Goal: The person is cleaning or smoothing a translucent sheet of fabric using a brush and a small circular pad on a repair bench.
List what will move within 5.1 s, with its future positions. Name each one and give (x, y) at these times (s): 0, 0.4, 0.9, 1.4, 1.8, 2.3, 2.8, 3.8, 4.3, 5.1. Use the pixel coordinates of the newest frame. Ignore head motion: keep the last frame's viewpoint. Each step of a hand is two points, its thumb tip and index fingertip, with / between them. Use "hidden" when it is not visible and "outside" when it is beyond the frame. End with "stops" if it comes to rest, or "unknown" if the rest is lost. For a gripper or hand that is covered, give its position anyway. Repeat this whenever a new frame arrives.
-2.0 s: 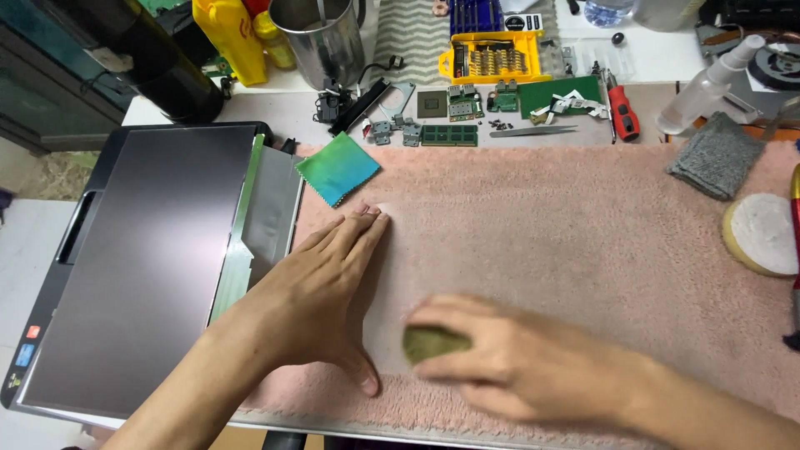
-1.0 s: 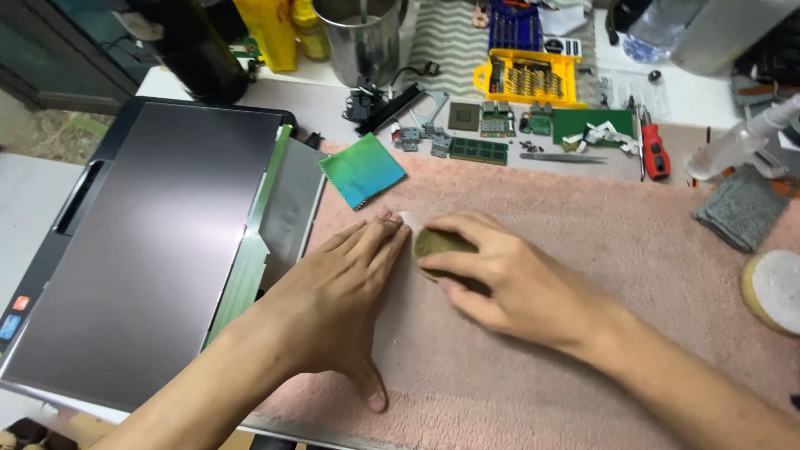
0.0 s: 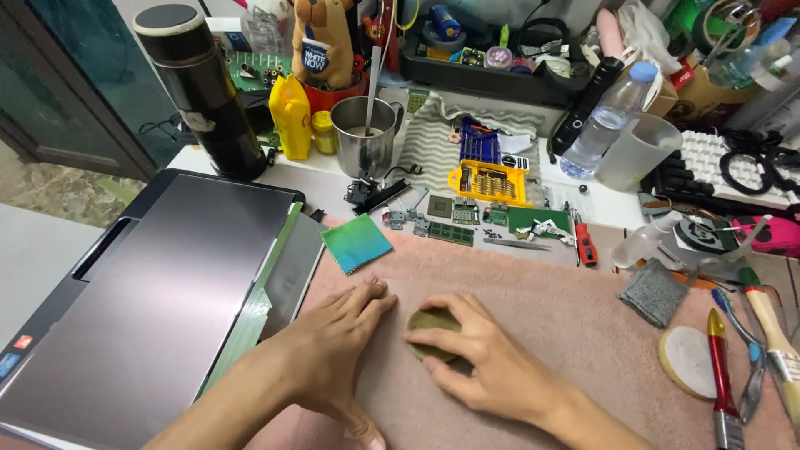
round olive-green pad: (435, 334) (430, 334) (427, 346) (438, 337) (448, 363) (437, 383) (421, 391) (454, 379) (455, 317) (479, 334)
left hand: outside/(392, 297) (395, 429)/(393, 298) (376, 433)/(374, 309) (377, 431)/(388, 296) (376, 432)/(388, 297) (372, 436)/(390, 297) (370, 443)/(392, 299) outside/(401, 300) stops
right hand: (427, 361)/(406, 335) (419, 358)/(403, 329) (421, 370)/(399, 351) (428, 370)/(404, 349) (442, 400)/(415, 380) (425, 426)/(408, 395) (413, 433)/(401, 410) (449, 409)/(428, 391) (442, 344)/(425, 330) (473, 360)/(444, 342)

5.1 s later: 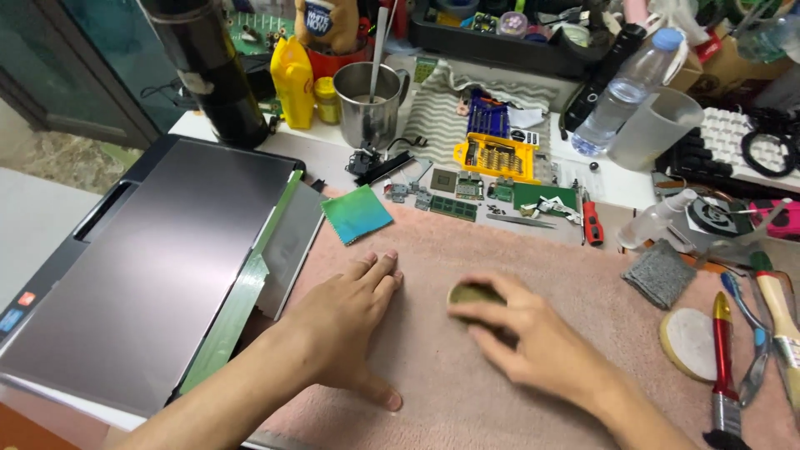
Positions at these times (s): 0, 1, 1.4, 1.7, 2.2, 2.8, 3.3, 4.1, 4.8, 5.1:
round olive-green pad: (476, 306) (475, 321) (471, 348) (450, 340) (466, 391) (513, 372) (505, 316) (537, 310) (528, 366) (522, 348)
left hand: (392, 414)/(397, 272) (429, 408)/(424, 270) (428, 408)/(424, 270) (428, 408)/(424, 269) (415, 430)/(426, 272) (412, 439)/(448, 288) stops
right hand: (469, 332)/(441, 313) (470, 345)/(441, 328) (469, 377)/(440, 357) (450, 373)/(425, 351) (465, 422)/(436, 402) (506, 405)/(476, 383) (495, 342)/(472, 318) (521, 336)/(501, 314) (529, 392)/(502, 371) (517, 384)/(495, 363)

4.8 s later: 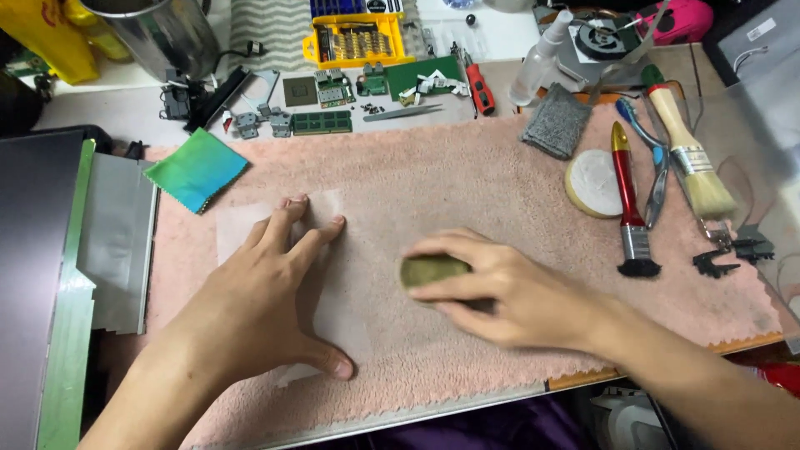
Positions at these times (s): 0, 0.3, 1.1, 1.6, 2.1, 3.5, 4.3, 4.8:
round olive-green pad: (435, 276) (425, 260) (483, 248) (444, 220) (434, 229) (499, 281) (618, 253) (358, 337)
left hand: (346, 389)/(337, 222) (346, 390)/(338, 222) (343, 391)/(336, 224) (337, 393)/(335, 225) (435, 336)/(398, 201) (435, 336)/(405, 207) (445, 324)/(412, 200) (264, 277)/(276, 250)
right hand: (442, 302)/(409, 292) (430, 298)/(400, 286) (480, 286)/(449, 272) (442, 257)/(419, 244) (433, 261)/(408, 247) (505, 308)/(472, 301) (606, 292)/(577, 267) (361, 377)/(320, 366)

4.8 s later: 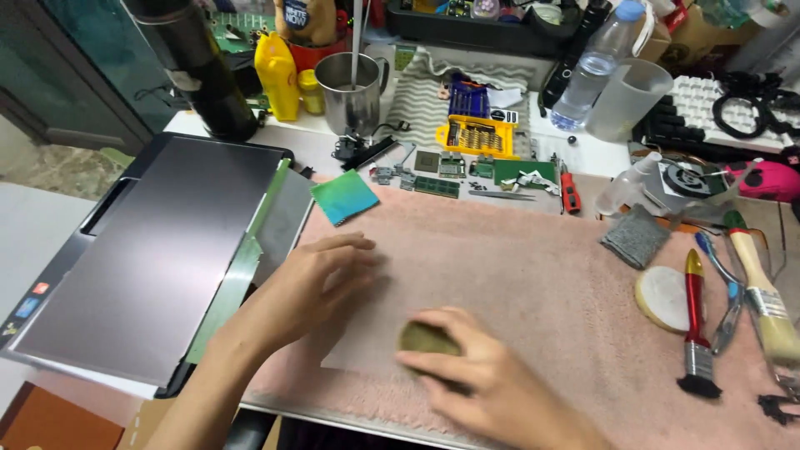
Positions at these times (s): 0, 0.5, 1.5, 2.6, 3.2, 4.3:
round olive-green pad: (430, 346) (348, 354) (534, 338) (565, 335) (432, 314) (524, 307)
left hand: (371, 280)/(383, 264) (356, 301)/(369, 265) (348, 351)/(355, 266) (340, 370)/(349, 283) (345, 371)/(352, 265) (341, 383)/(356, 264)
right hand: (423, 380)/(397, 357) (342, 386)/(319, 372) (526, 369)/(502, 336) (555, 362)/(523, 337) (423, 343)/(397, 317) (507, 331)/(486, 298)

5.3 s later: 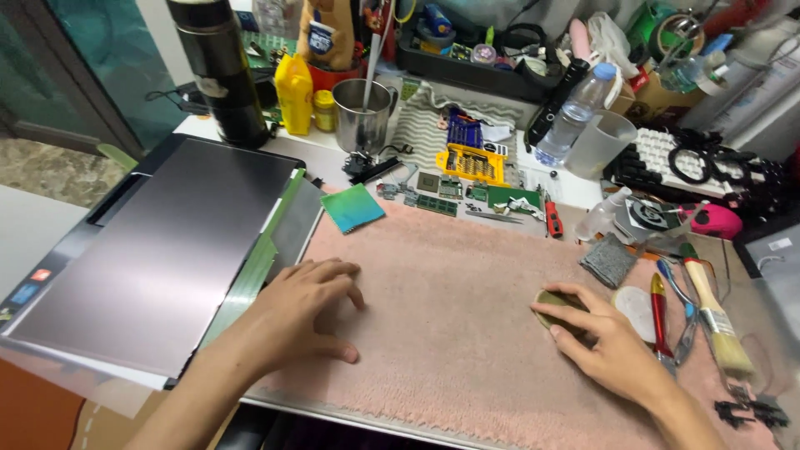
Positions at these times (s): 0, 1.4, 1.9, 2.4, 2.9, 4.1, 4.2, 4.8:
round olive-green pad: (561, 311) (568, 280) (582, 294) (585, 291) (666, 291) (544, 295) (479, 310) (351, 267)
left hand: (355, 363)/(359, 311) (359, 298)/(347, 285) (367, 282)/(347, 275) (364, 284)/(350, 264) (347, 286)/(355, 275) (348, 291)/(346, 269) (361, 314)/(363, 291) (368, 338)/(355, 329)
right hand: (555, 329)/(528, 307) (571, 292)/(565, 253) (616, 284)/(591, 257) (624, 282)/(601, 261) (712, 302)/(676, 280) (541, 323)/(546, 297) (474, 336)/(464, 301) (356, 285)/(336, 260)

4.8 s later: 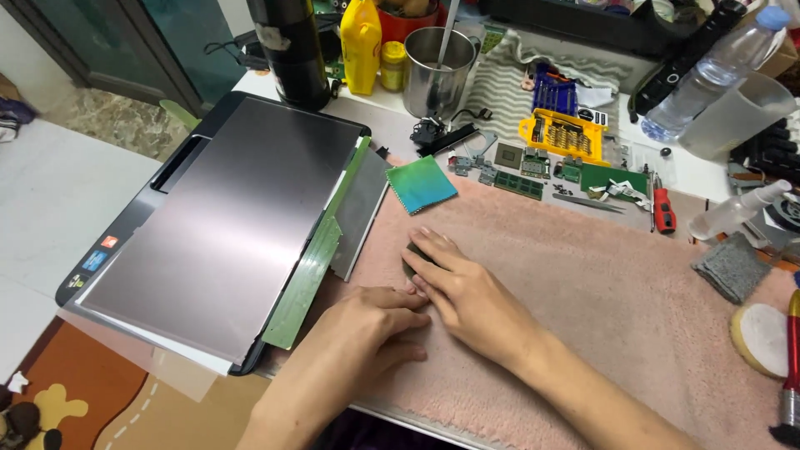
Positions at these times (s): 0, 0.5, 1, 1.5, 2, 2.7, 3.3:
round olive-green pad: (416, 262) (439, 268) (582, 283) (642, 289) (430, 271) (438, 278) (641, 315)
left hand: (436, 352)/(421, 339) (422, 353)/(429, 325) (415, 351)/(424, 320) (412, 335)/(429, 302) (417, 342)/(431, 202) (413, 341)/(435, 216) (414, 339)/(437, 221)
right hand: (421, 283)/(400, 252) (442, 288)/(425, 252) (582, 306)/(563, 267) (636, 310)/(616, 273) (425, 316)/(400, 285) (430, 303)/(415, 278) (629, 338)/(618, 305)

